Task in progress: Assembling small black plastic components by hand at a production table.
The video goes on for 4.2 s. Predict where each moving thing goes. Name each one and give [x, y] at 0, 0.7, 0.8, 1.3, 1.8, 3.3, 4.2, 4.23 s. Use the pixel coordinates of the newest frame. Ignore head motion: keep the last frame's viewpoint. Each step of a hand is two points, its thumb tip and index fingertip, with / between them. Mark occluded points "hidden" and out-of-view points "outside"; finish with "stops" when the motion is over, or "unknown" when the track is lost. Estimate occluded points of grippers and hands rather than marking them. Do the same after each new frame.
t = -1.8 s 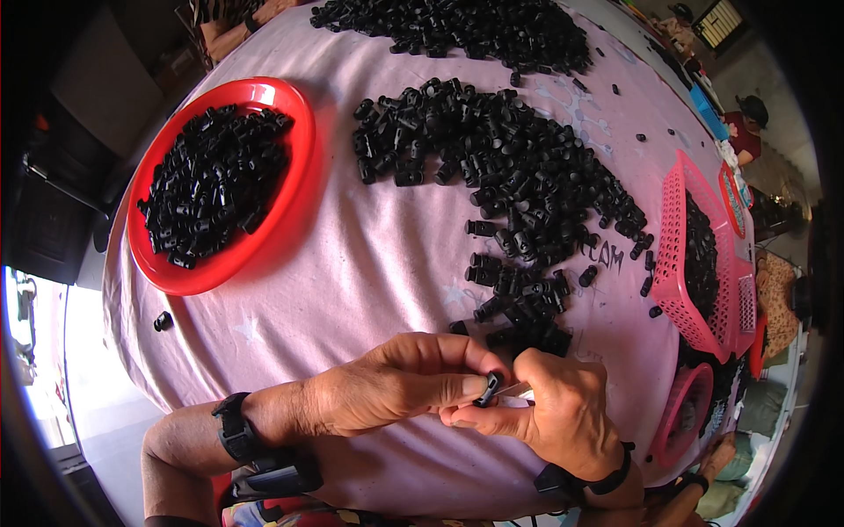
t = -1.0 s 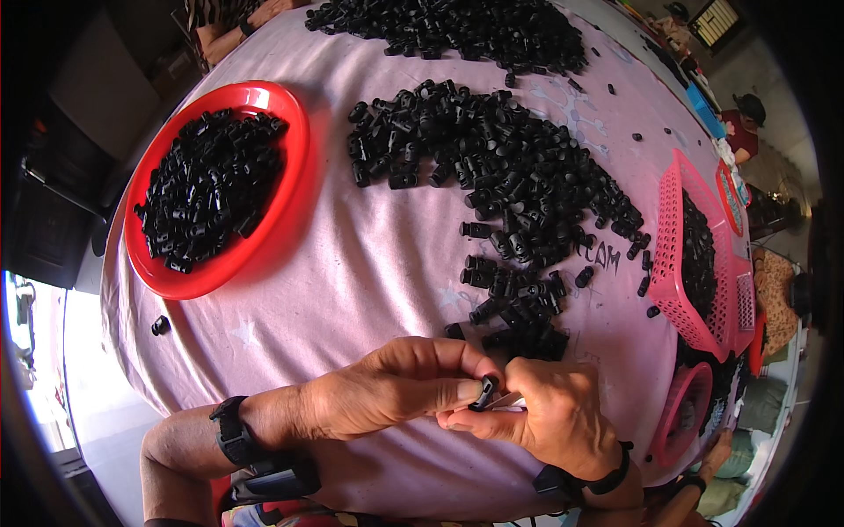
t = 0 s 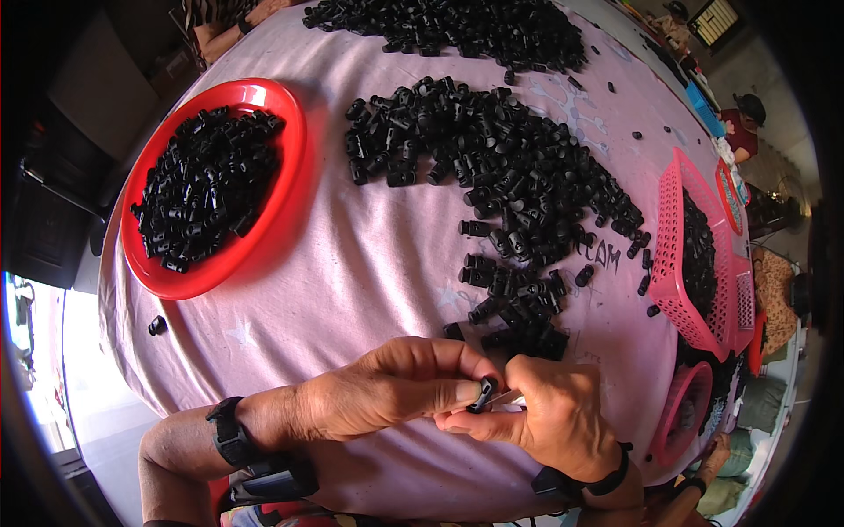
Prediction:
small blade with white handle: [509, 398] [510, 394] [510, 395] [509, 401] [544, 421] [516, 390] stops
left hand: [472, 392]/[494, 383] [471, 392]/[493, 386] [472, 392]/[492, 386] [473, 389]/[495, 379] [469, 357]/[497, 360] [472, 389]/[499, 374] stops
right hand: [445, 428]/[525, 400] [448, 428]/[529, 401] [450, 430]/[527, 400] [457, 417]/[515, 395] [490, 389]/[504, 373] [455, 416]/[521, 394] stops

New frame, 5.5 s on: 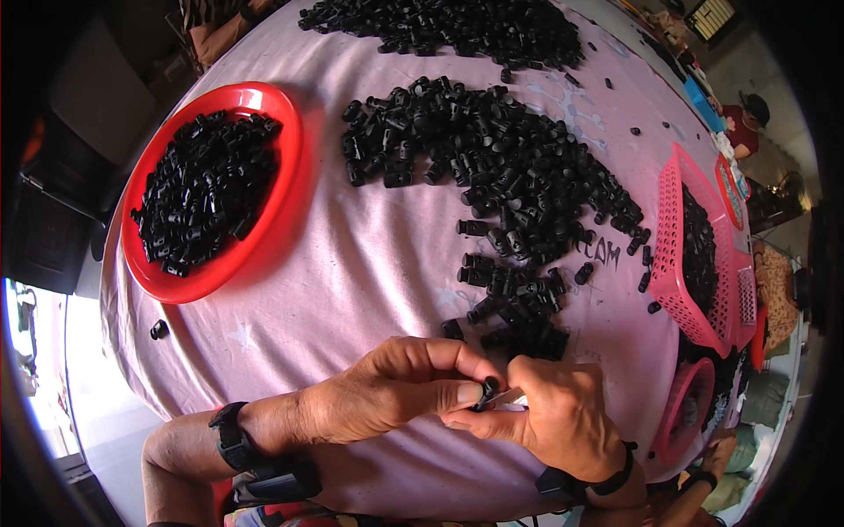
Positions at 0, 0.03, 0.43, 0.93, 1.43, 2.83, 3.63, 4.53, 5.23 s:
small blade with white handle: [510, 397] [511, 397] [506, 401] [512, 395] [511, 397] [548, 401] [519, 455] [520, 392] [518, 389]
left hand: [474, 393]/[498, 382] [474, 393]/[498, 382] [473, 393]/[495, 383] [474, 392]/[496, 384] [473, 393]/[496, 384] [460, 362]/[486, 364] [477, 369]/[506, 355] [477, 388]/[510, 366] [473, 390]/[509, 370]
right hand: [451, 429]/[524, 403] [451, 429]/[524, 403] [449, 428]/[520, 404] [451, 426]/[524, 401] [451, 427]/[523, 402] [493, 396]/[507, 371] [483, 406]/[492, 388] [456, 419]/[513, 390] [456, 416]/[523, 393]

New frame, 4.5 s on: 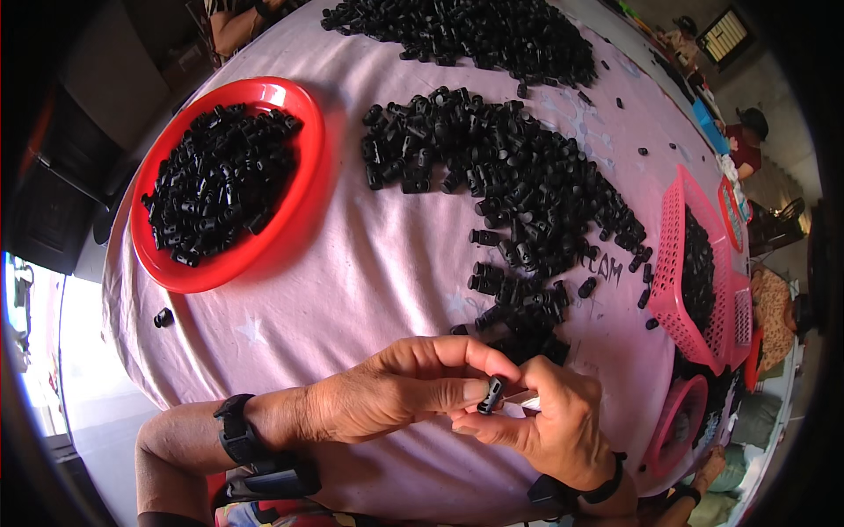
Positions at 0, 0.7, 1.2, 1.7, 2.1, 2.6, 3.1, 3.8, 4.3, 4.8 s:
small blade with white handle: [524, 398] [521, 396] [520, 397] [520, 397] [523, 400] [520, 398] [521, 399] [517, 402] [519, 400] [562, 415]
right hand: [461, 422]/[516, 396] [460, 419]/[525, 399] [458, 423]/[526, 398] [462, 420]/[522, 398] [460, 421]/[525, 404] [457, 430]/[529, 401] [459, 425]/[529, 404] [456, 434]/[528, 403] [455, 436]/[529, 404] [486, 413]/[521, 385]

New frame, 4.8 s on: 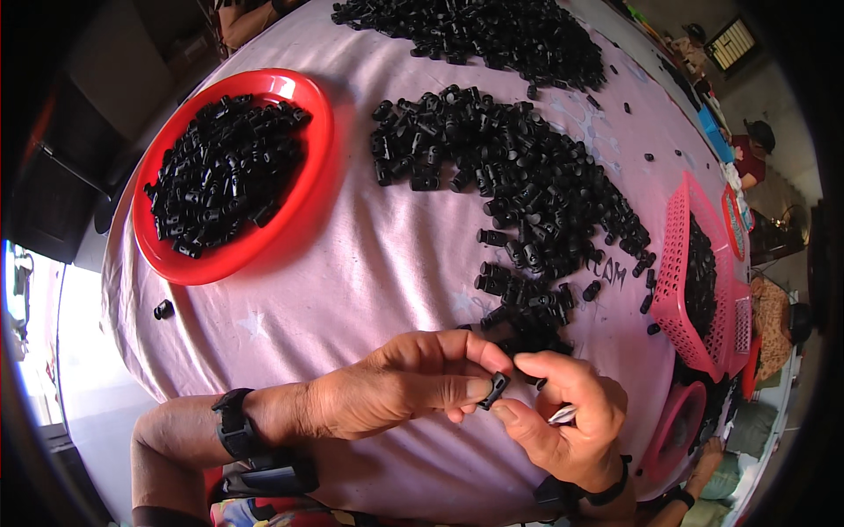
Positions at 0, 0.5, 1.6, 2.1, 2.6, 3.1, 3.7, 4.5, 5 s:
small blade with white handle: [563, 415] [563, 414] [531, 457] [529, 402] [525, 396] stops
right hand: [488, 412]/[523, 384] [507, 398]/[513, 372] [497, 403]/[506, 391] [463, 422]/[515, 396] [463, 418]/[519, 393] [459, 423]/[526, 397] [459, 419]/[528, 406] [459, 426]/[526, 406] [458, 430]/[521, 402]

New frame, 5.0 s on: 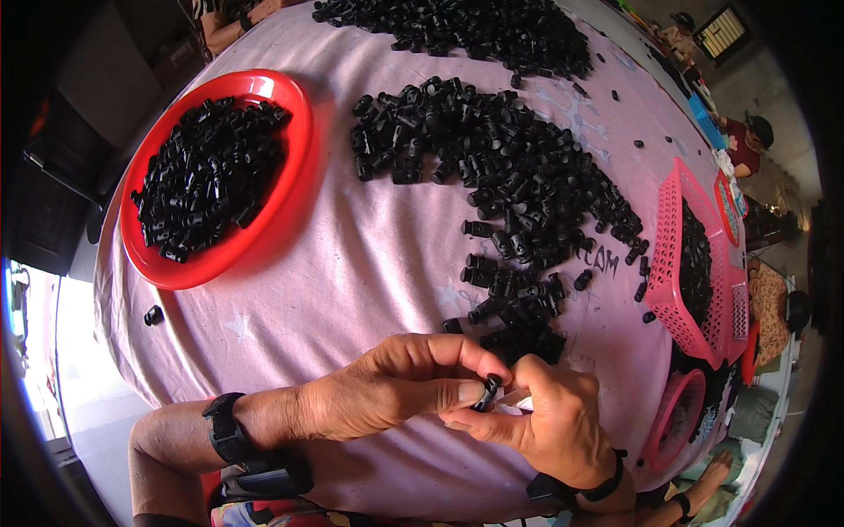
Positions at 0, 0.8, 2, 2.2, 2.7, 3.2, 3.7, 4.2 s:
small blade with white handle: [516, 397] [510, 395] [552, 407] [558, 401] [565, 402] [567, 396] [558, 398] [541, 413]
right hand: [451, 428]/[515, 397] [450, 424]/[508, 394] [499, 395]/[499, 375] [505, 388]/[505, 367] [507, 391]/[508, 362] [512, 381]/[507, 360] [501, 388]/[506, 352] [479, 415]/[487, 359]

